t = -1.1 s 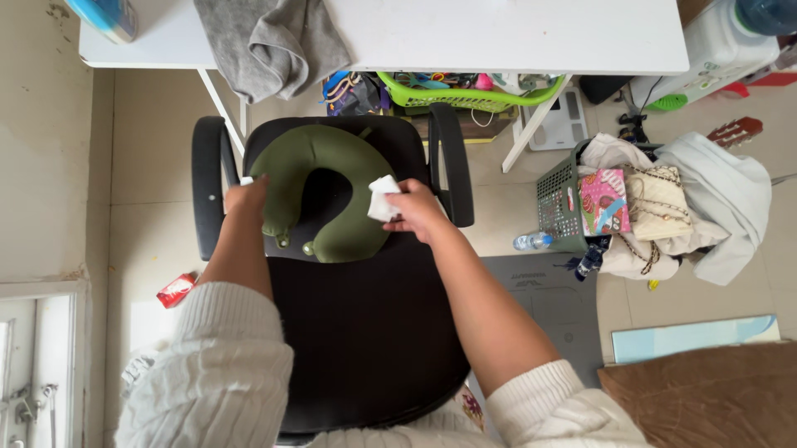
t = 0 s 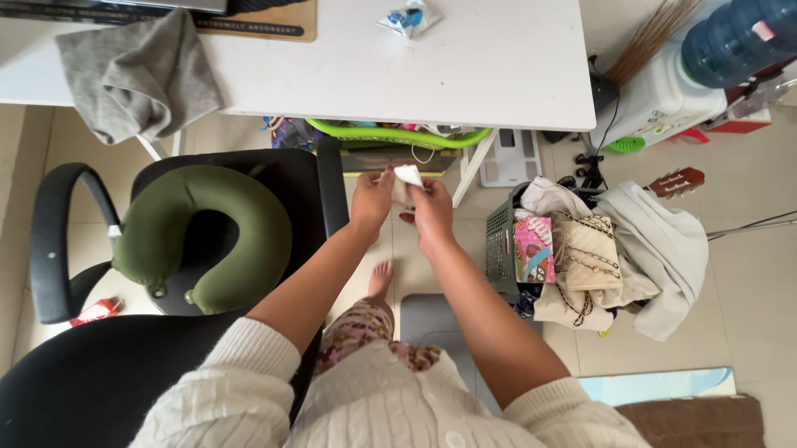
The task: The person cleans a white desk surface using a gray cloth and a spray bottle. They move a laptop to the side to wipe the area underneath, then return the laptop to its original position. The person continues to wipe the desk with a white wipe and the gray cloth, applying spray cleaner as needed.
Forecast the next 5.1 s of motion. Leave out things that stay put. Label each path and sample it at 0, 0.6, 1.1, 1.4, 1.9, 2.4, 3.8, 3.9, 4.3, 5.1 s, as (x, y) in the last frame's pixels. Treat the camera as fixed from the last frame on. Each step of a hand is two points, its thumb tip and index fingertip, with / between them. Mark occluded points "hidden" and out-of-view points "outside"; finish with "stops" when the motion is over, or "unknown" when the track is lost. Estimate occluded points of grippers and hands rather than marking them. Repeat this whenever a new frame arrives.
crumpled white wipe: (406, 183) (421, 123) (422, 43) (416, 41) (413, 26) (414, 17) (405, 16) (406, 20) (410, 34) (402, 31)
blue and silver plastic wrapper: (410, 19) (410, 19) outside outside outside outside outside outside outside outside
left hand: (390, 172)/(380, 178) (377, 103)/(374, 112) (383, 17)/(338, 20) (397, 21)/outside (387, 17)/outside (400, 30)/(395, 15) (393, 27)/(392, 14) (393, 29)/(392, 15) (397, 26)/(397, 13) (386, 24)/(384, 14)
right hand: (412, 184)/(413, 184) (429, 117)/(431, 120) (428, 35)/(429, 41) (421, 31)/(421, 38) (419, 17)/(419, 22) (422, 22)/(425, 7) (418, 22)/(408, 12) (417, 25)/(407, 17) (419, 33)/(410, 28) (414, 29)/(403, 26)

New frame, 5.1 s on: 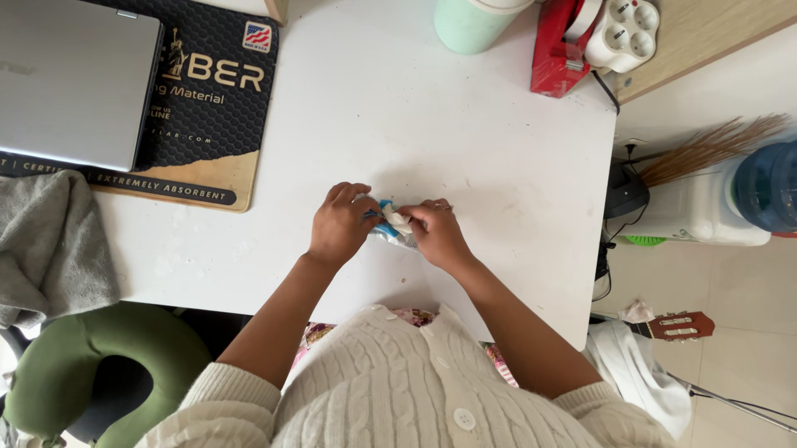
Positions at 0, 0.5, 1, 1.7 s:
blue and silver plastic wrapper: (389, 227) (386, 234) (386, 206) (388, 208)
right hand: (412, 221)/(399, 214) (408, 237)/(388, 235) (394, 233)/(382, 226) (414, 211)/(398, 196)

